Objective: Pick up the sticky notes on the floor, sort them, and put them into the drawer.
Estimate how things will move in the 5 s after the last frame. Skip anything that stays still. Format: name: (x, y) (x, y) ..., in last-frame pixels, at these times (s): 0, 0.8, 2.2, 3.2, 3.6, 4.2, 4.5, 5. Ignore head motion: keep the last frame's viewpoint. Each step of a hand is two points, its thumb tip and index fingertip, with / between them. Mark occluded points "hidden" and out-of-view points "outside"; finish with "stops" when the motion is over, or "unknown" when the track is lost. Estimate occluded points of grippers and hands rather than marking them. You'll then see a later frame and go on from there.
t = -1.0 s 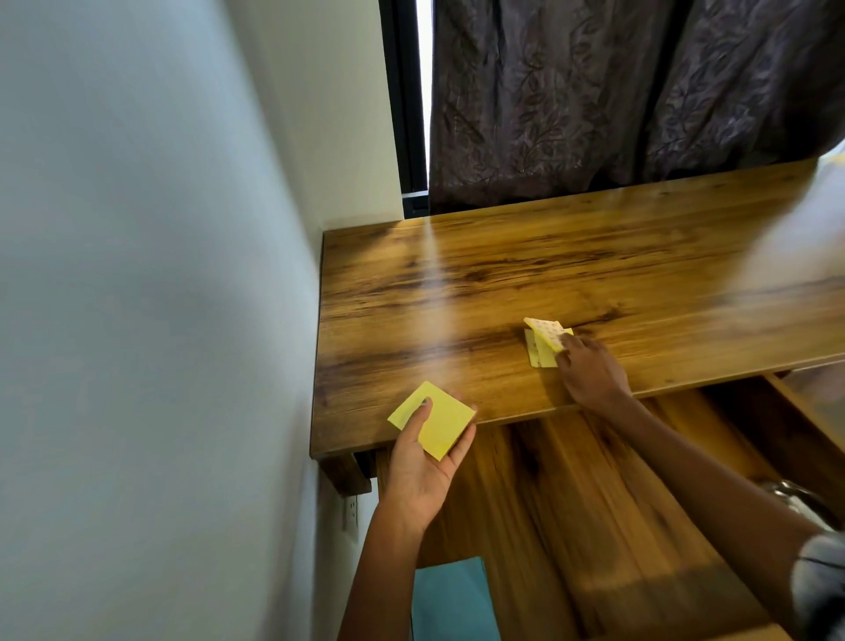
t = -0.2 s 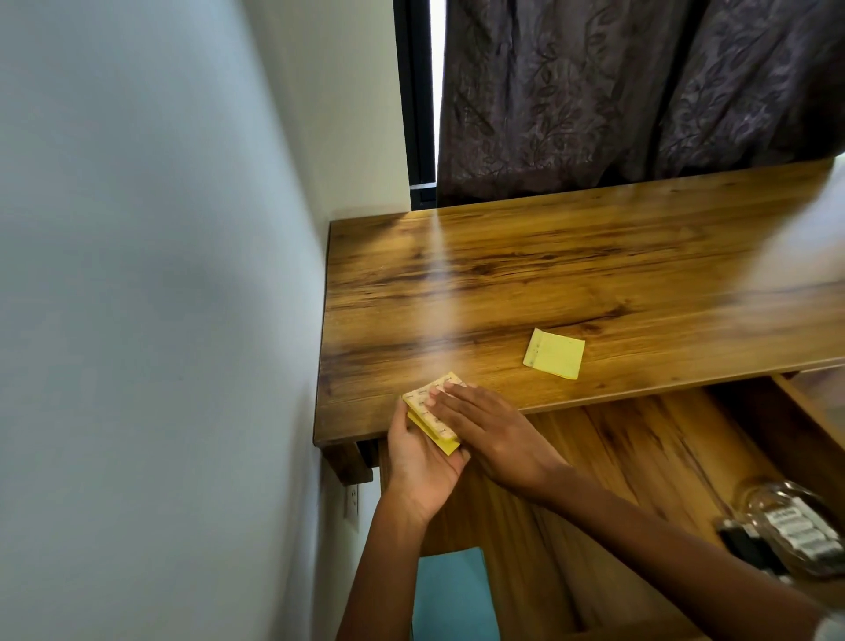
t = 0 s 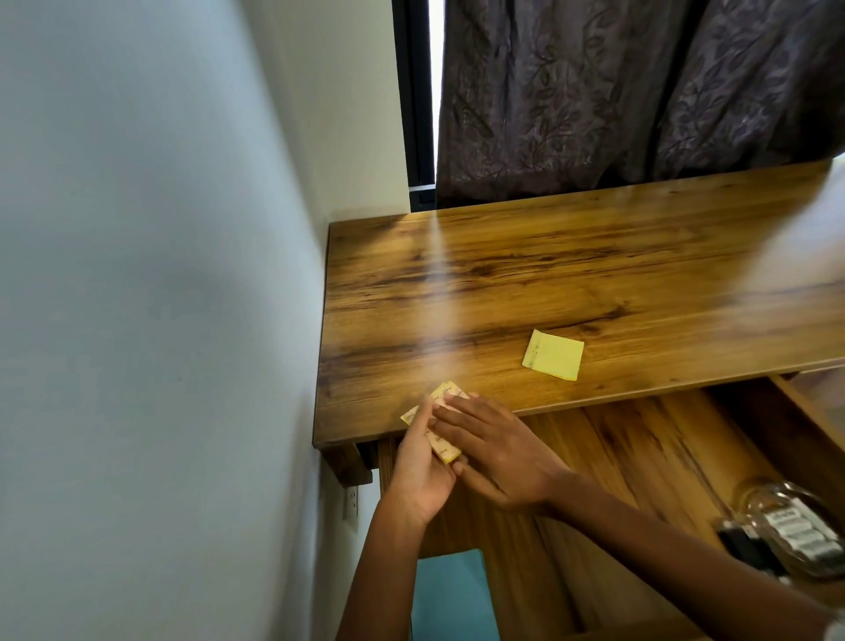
plain yellow sticky note pad: (417, 415) (422, 412) (427, 359) hidden hidden hidden hidden hidden
yellow sticky note with writing along its edge: (554, 355) (549, 350) (443, 382) (430, 389) (458, 465) (445, 609) stops
left hand: (425, 396)/(462, 399) (444, 410)/(452, 406) (439, 376)/(429, 363) (423, 390)/(424, 374) (443, 452)/(446, 439) (460, 509)/(467, 496) (457, 508)/(470, 502) (514, 547)/(517, 529)
right hand: (453, 460)/(430, 419) (546, 366)/(561, 339) (449, 389)/(450, 371) (441, 379)/(427, 357) (455, 447)/(444, 432) (441, 589)/(427, 559) (442, 604)/(426, 551) (531, 575)/(510, 553)

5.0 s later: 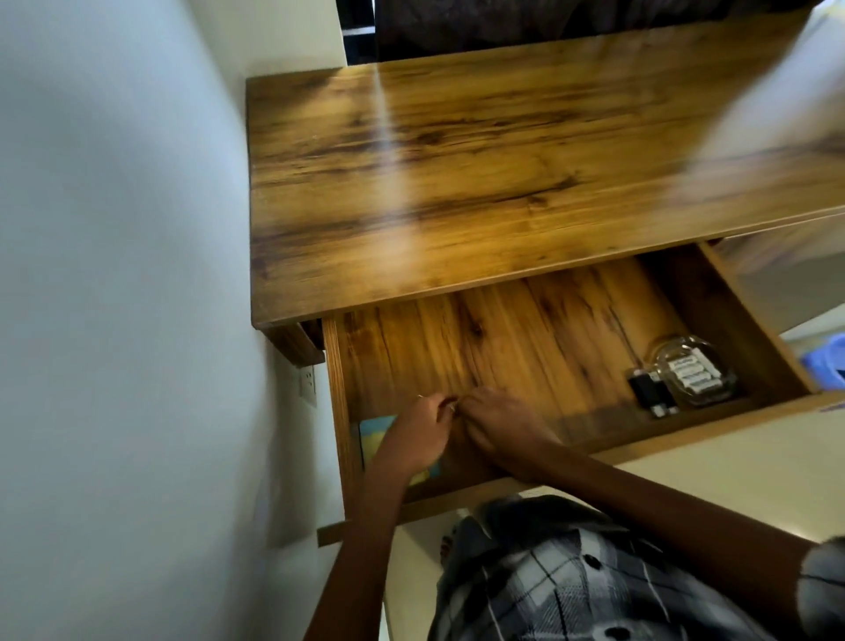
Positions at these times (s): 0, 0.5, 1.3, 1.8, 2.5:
wooden desk drawer: (544, 381) (550, 379) (542, 328) (528, 299) (503, 302)
left hand: (454, 402)/(458, 389) (524, 475)/(485, 455) (503, 392)/(446, 331) (466, 306)/(440, 274) (459, 313)/(451, 283)
right hand: (467, 421)/(451, 408) (525, 460)/(518, 448) (490, 394)/(482, 343) (486, 321)/(479, 275) (491, 304)/(480, 278)

